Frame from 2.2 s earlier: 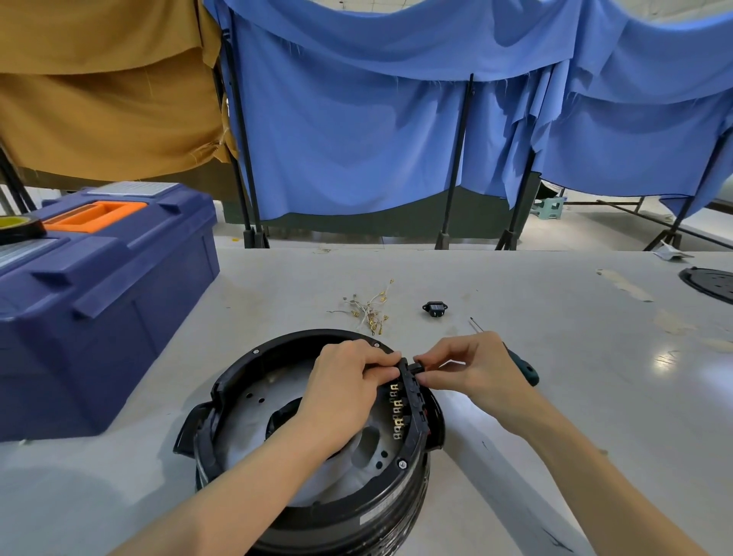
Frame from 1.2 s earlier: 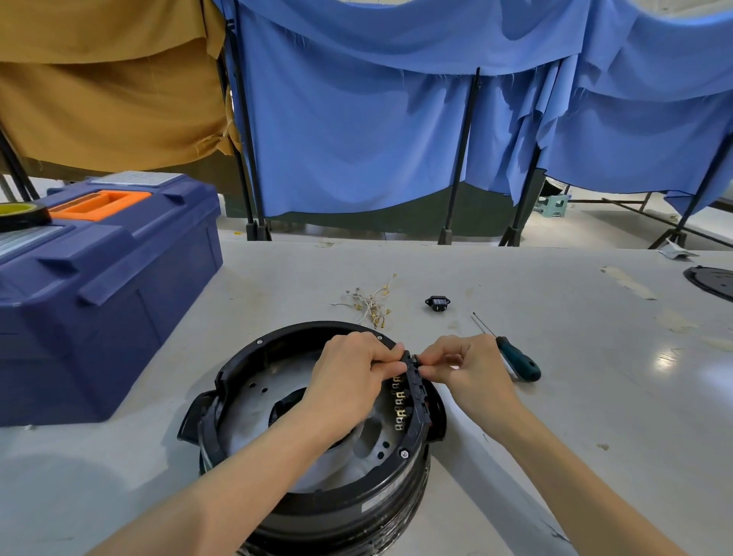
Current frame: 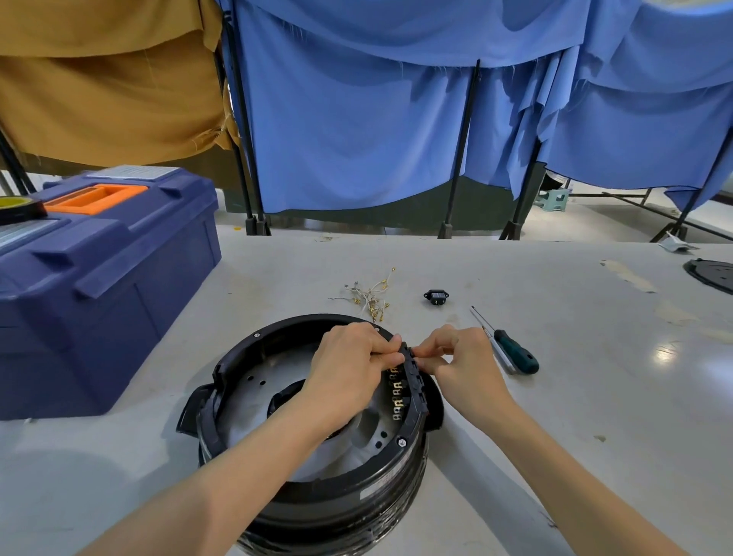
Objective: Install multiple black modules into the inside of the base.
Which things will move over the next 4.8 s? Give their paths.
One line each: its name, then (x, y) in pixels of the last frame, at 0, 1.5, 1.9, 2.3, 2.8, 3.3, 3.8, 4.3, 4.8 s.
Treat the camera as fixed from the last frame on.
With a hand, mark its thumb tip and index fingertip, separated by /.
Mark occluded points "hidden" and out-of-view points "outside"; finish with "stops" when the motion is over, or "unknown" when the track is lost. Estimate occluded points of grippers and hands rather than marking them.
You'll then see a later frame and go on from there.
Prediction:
round black cooker base: (312, 426) (312, 426) (312, 426) (312, 426) (323, 418) (350, 439) (387, 440) (389, 442) (374, 429)
black module with brass terminals: (408, 382) (409, 384) (410, 382) (409, 381) (408, 369) (377, 357) (360, 350) (327, 369) hidden
left hand: (402, 348)/(402, 342) (399, 338)/(406, 335) (395, 341)/(403, 334) (394, 343)/(401, 337) (404, 339)/(416, 328) (376, 325)/(352, 332) (348, 331)/(342, 332) (366, 338)/(368, 306) (370, 315)/(352, 315)
right hand: (418, 361)/(415, 363) (439, 370)/(411, 371) (438, 366)/(411, 363) (432, 359)/(408, 363) (401, 398)/(406, 378) (387, 359)/(395, 334) (446, 357)/(425, 359) (460, 371)/(474, 373) (434, 353)/(416, 344)

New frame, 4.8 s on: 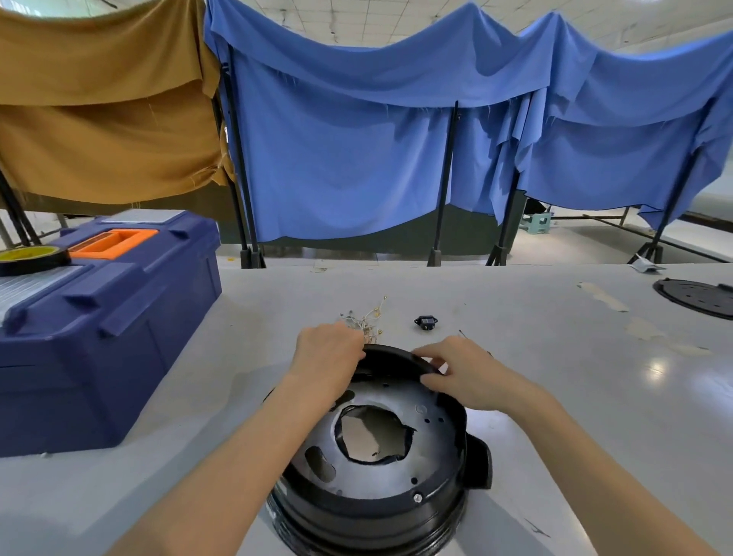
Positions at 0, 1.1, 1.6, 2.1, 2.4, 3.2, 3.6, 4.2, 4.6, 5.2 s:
round black cooker base: (371, 447) (351, 429) stops
small black socket module: (426, 322) (426, 322) (427, 325) (425, 332) (423, 330) (430, 350) (430, 356) (433, 369) stops
left hand: (364, 342)/(348, 342) (380, 337)/(372, 325) (368, 363)/(363, 351) (390, 325)/(390, 320) (405, 320)/(414, 343) (420, 349)/(424, 354) (421, 350)/(426, 360) (431, 364)/(427, 377) (431, 365)/(426, 377) (429, 361)/(421, 371)
right hand: (424, 375)/(408, 367) (425, 326)/(418, 314) (428, 328)/(426, 311) (410, 323)/(415, 319) (413, 348)/(412, 326) (436, 372)/(419, 342) (434, 369)/(421, 348) (432, 369)/(417, 358) stops

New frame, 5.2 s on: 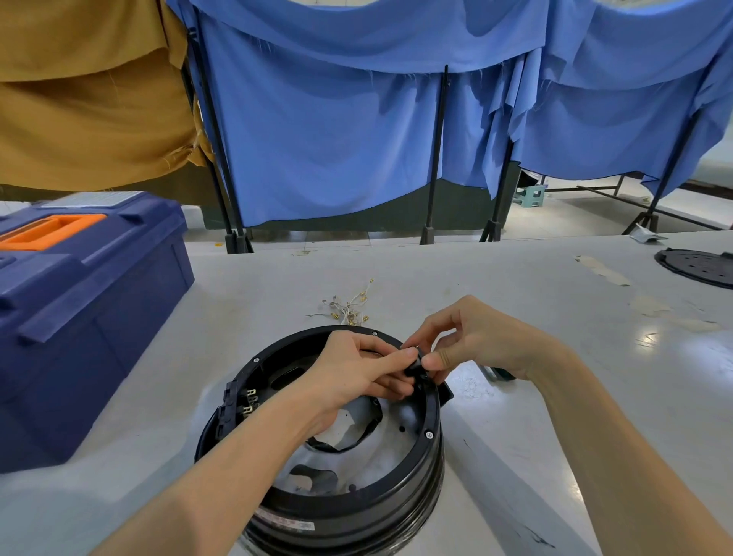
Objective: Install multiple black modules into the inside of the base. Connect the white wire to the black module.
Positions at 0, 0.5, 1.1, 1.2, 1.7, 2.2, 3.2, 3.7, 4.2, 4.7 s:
round black cooker base: (326, 436) (326, 436) (326, 436) (326, 436) (326, 436) (326, 436) (326, 436) (333, 432) (347, 442) (363, 439)
small black socket module: (417, 365) (418, 367) (419, 368) (420, 370) (420, 371) (422, 374) (420, 374) (443, 387) stops
left hand: (416, 354)/(408, 364) (419, 361)/(407, 368) (420, 359)/(410, 373) (419, 359)/(412, 375) (419, 358)/(414, 386) (421, 357)/(418, 392) (417, 363)/(402, 379) (366, 322)/(351, 333) (312, 337)/(312, 348) (334, 341)/(334, 344)
right hand: (418, 362)/(406, 349) (422, 369)/(409, 355) (405, 340)/(399, 354) (407, 342)/(399, 352) (415, 347)/(401, 346) (415, 346)/(402, 343) (416, 358)/(401, 343) (412, 358)/(400, 342) (424, 363)/(410, 348) (423, 351)/(417, 353)

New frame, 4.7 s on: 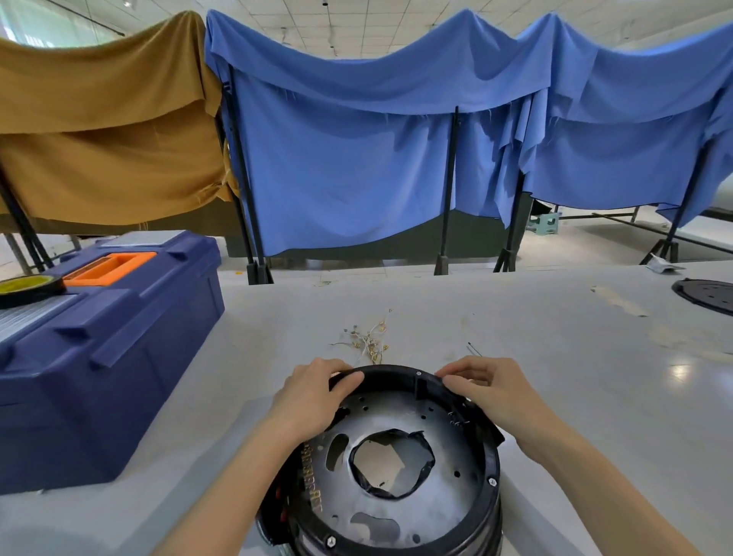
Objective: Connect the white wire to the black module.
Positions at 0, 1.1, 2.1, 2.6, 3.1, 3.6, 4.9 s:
long white wire with brass connectors: (370, 342) (388, 338) (388, 340) (391, 339) (392, 334) (397, 333) (387, 315)
short white wire with brass connectors: hidden (355, 340) hidden hidden (391, 354) (394, 355) (383, 352)
left hand: (359, 369)/(357, 373) (360, 359)/(331, 392) (352, 345)/(356, 344) (382, 310)/(388, 335) (378, 333)/(380, 327) (380, 336)/(374, 327) (373, 320)/(356, 307)
right hand: (443, 380)/(437, 382) (411, 336)/(408, 332) (421, 341)/(415, 335) (414, 345)/(412, 330) (413, 339)/(408, 324) (417, 334)/(411, 319) (422, 314)/(419, 333)

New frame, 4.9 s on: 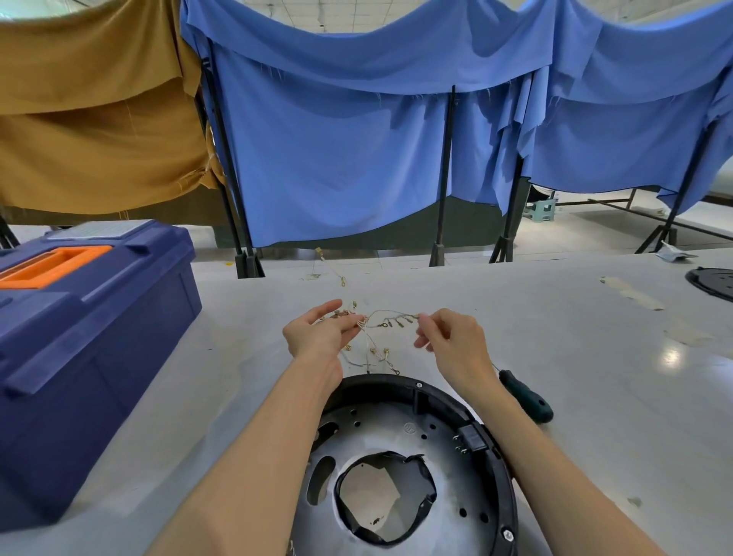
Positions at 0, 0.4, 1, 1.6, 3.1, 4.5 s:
long white wire with brass connectors: (380, 316) (381, 326) (388, 320) (393, 315) (480, 294) (276, 299)
thin wire with ring terminal: (393, 323) hidden hidden (401, 348) (437, 358) (437, 358)
left hand: (365, 322)/(345, 306) (373, 328)/(362, 307) (370, 329)/(354, 310) (367, 335)/(344, 311) (397, 316)/(385, 312) (387, 289)/(394, 275)
right hand: (421, 314)/(418, 336) (414, 324)/(409, 335) (430, 315)/(427, 322) (443, 307)/(438, 311) (485, 296)/(484, 287) (453, 294)/(415, 333)

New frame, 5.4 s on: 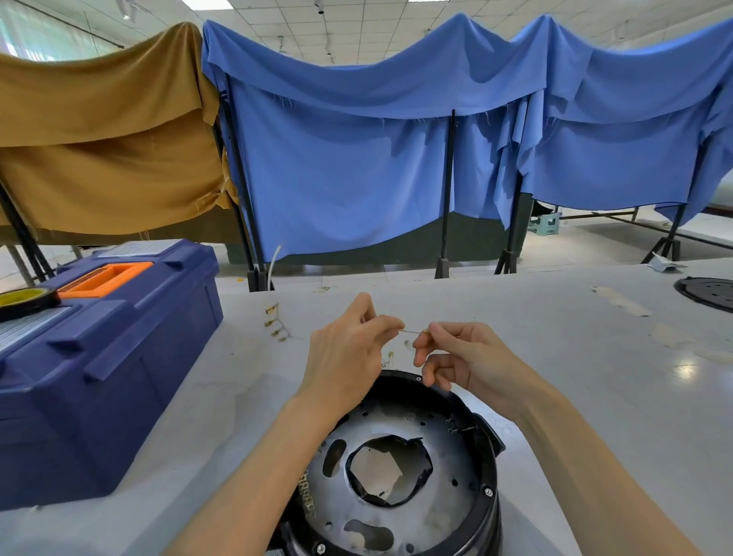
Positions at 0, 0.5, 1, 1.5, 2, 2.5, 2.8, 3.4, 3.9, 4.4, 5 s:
round black cooker base: (389, 468) (389, 468) (377, 475) (376, 476) (377, 477) (377, 477) (377, 477) (377, 478) (377, 479) (380, 482) (381, 491)
long white wire with brass connectors: (298, 336) (312, 406) (303, 432) (301, 438) (300, 440) (298, 443) (297, 445) (299, 446) (299, 446) (296, 451) (309, 437)
left hand: (394, 330)/(399, 323) (424, 380)/(424, 387) (439, 417)/(440, 426) (441, 419)/(441, 425) (438, 417)/(438, 425) (439, 418)/(439, 425) (437, 419)/(437, 425) (441, 418)/(440, 425) (444, 416)/(440, 423) (456, 357)/(459, 353) (394, 313)/(402, 329)
right hand: (427, 324)/(414, 350) (433, 330)/(421, 352) (417, 362)/(427, 395) (412, 368)/(413, 391) (412, 374)/(410, 386) (412, 374)/(410, 387) (411, 374)/(411, 387) (410, 373)/(410, 387) (408, 372)/(415, 390) (437, 370)/(425, 379) (329, 438)/(331, 442)

